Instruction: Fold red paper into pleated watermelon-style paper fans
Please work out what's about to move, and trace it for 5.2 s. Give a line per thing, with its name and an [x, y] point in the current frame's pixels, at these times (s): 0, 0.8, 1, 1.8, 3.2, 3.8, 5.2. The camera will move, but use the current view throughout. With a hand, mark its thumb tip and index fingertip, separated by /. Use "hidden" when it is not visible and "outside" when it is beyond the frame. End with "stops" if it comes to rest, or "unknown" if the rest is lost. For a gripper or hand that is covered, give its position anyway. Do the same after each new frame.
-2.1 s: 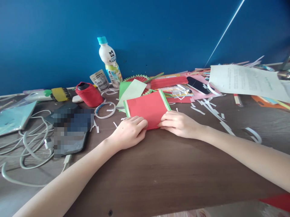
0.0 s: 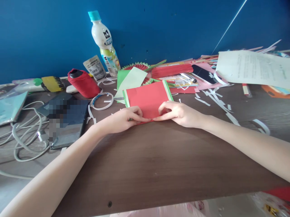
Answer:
left hand: [139, 121]/[150, 122] [138, 122]/[149, 124] [136, 122]/[147, 125] [129, 122]/[146, 125] [147, 125]/[150, 123] [146, 125]/[150, 124] [144, 120]/[144, 121]
right hand: [168, 114]/[155, 123] [169, 113]/[155, 123] [169, 113]/[155, 123] [168, 114]/[155, 123] [170, 113]/[174, 114] [170, 113]/[175, 113] [172, 115]/[176, 112]

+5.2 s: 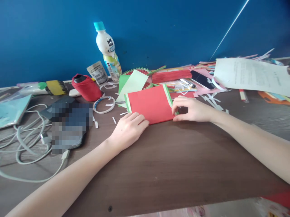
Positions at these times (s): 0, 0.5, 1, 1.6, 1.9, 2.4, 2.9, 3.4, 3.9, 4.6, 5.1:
red paper sheet with green edges: [150, 105] [158, 105] [165, 139] [166, 143] stops
left hand: [145, 123]/[145, 125] [136, 102]/[133, 112] [138, 115]/[140, 116] [135, 120]/[139, 121] [136, 119]/[139, 120] [131, 121]/[138, 122] [132, 122]/[147, 119] [134, 122]/[147, 121] [133, 122]/[152, 119] [133, 122]/[151, 119] [138, 122]/[151, 121]
right hand: [172, 120]/[176, 116] [182, 101]/[187, 106] [174, 106]/[177, 108] [177, 112]/[175, 114] [175, 113]/[172, 114] [176, 111]/[172, 116] [176, 111]/[161, 116] [176, 112]/[161, 117] [178, 111]/[160, 116] [178, 111]/[160, 116] [173, 113]/[165, 115]

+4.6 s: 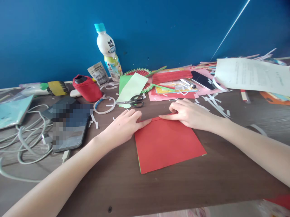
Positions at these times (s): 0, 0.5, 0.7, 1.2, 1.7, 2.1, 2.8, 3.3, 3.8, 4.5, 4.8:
red paper sheet with green edges: [167, 142] [167, 142] [164, 144] [161, 146] [161, 146] [161, 147] [161, 146] [161, 146] [160, 146] [147, 140] [148, 139]
left hand: [133, 123]/[151, 120] [138, 123]/[151, 121] [146, 121]/[148, 119] [146, 119]/[148, 121] [144, 122]/[153, 120] [148, 124]/[152, 121] [146, 124]/[152, 119] [147, 124]/[152, 121] [145, 123]/[149, 120] [135, 119]/[143, 118] [135, 119]/[143, 118]
right hand: [178, 111]/[160, 116] [173, 113]/[166, 116] [169, 115]/[164, 117] [167, 117]/[163, 120] [172, 117]/[163, 122] [171, 118]/[163, 122] [172, 118]/[161, 121] [174, 117]/[162, 121] [176, 118]/[166, 122] [176, 113]/[167, 115] [175, 114]/[166, 116]

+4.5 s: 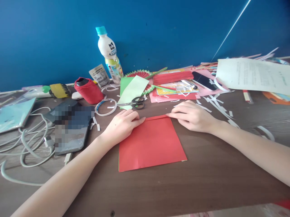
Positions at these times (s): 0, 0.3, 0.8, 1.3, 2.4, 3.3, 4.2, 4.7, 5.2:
red paper sheet with green edges: [150, 142] [150, 141] [150, 141] [164, 143] [175, 140] [175, 140] [161, 120] [161, 101] [150, 109]
left hand: [137, 121]/[144, 119] [137, 121]/[144, 120] [137, 121]/[145, 120] [142, 122]/[152, 120] [143, 122]/[148, 122] [149, 123]/[147, 122] [138, 112]/[143, 112] [136, 113]/[143, 117] [150, 125]/[148, 126]
right hand: [178, 115]/[169, 117] [177, 116]/[168, 117] [177, 113]/[171, 118] [173, 115]/[166, 115] [166, 125]/[156, 121] [167, 125]/[157, 122] [182, 102]/[176, 106] [190, 103]/[183, 106] [169, 122]/[167, 123]

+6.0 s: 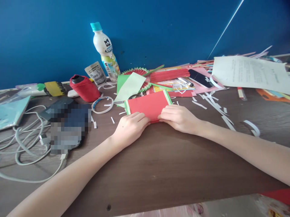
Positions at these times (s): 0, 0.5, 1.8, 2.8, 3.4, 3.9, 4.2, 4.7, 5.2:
left hand: [148, 122]/[147, 122] [151, 125]/[148, 127] [144, 125]/[141, 127] [144, 127]/[141, 127] [143, 127]/[142, 128] [142, 128]/[141, 128] [138, 128]/[141, 128] [133, 129]/[150, 125] [146, 129]/[162, 125]
right hand: [161, 119]/[161, 121] [161, 121]/[164, 126] [164, 121]/[168, 121] [164, 123]/[167, 121] [164, 123]/[167, 121] [164, 123]/[166, 121] [164, 123]/[166, 121] [164, 123]/[166, 121] [166, 120]/[166, 120]

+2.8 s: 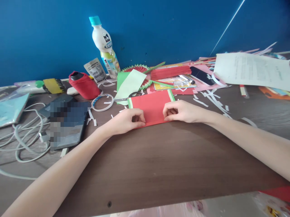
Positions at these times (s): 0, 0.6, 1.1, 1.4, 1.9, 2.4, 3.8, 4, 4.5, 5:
red paper sheet with green edges: [152, 108] [152, 108] [152, 108] [152, 108] [152, 108] [152, 108] [153, 108] [153, 107] [152, 106] [161, 112]
left hand: [144, 124]/[142, 125] [144, 125]/[142, 126] [143, 126]/[141, 126] [138, 126]/[142, 126] [133, 127]/[151, 123] [146, 127]/[162, 123] [146, 127]/[162, 123] [145, 127]/[161, 123] [146, 123]/[147, 121] [141, 108]/[141, 113]
right hand: [164, 121]/[168, 119] [164, 121]/[167, 119] [165, 120]/[167, 119] [165, 121]/[166, 119] [165, 121]/[167, 119] [167, 118]/[166, 118] [177, 118]/[186, 111] [177, 117]/[190, 109] [177, 117]/[177, 115] [176, 104]/[174, 106]

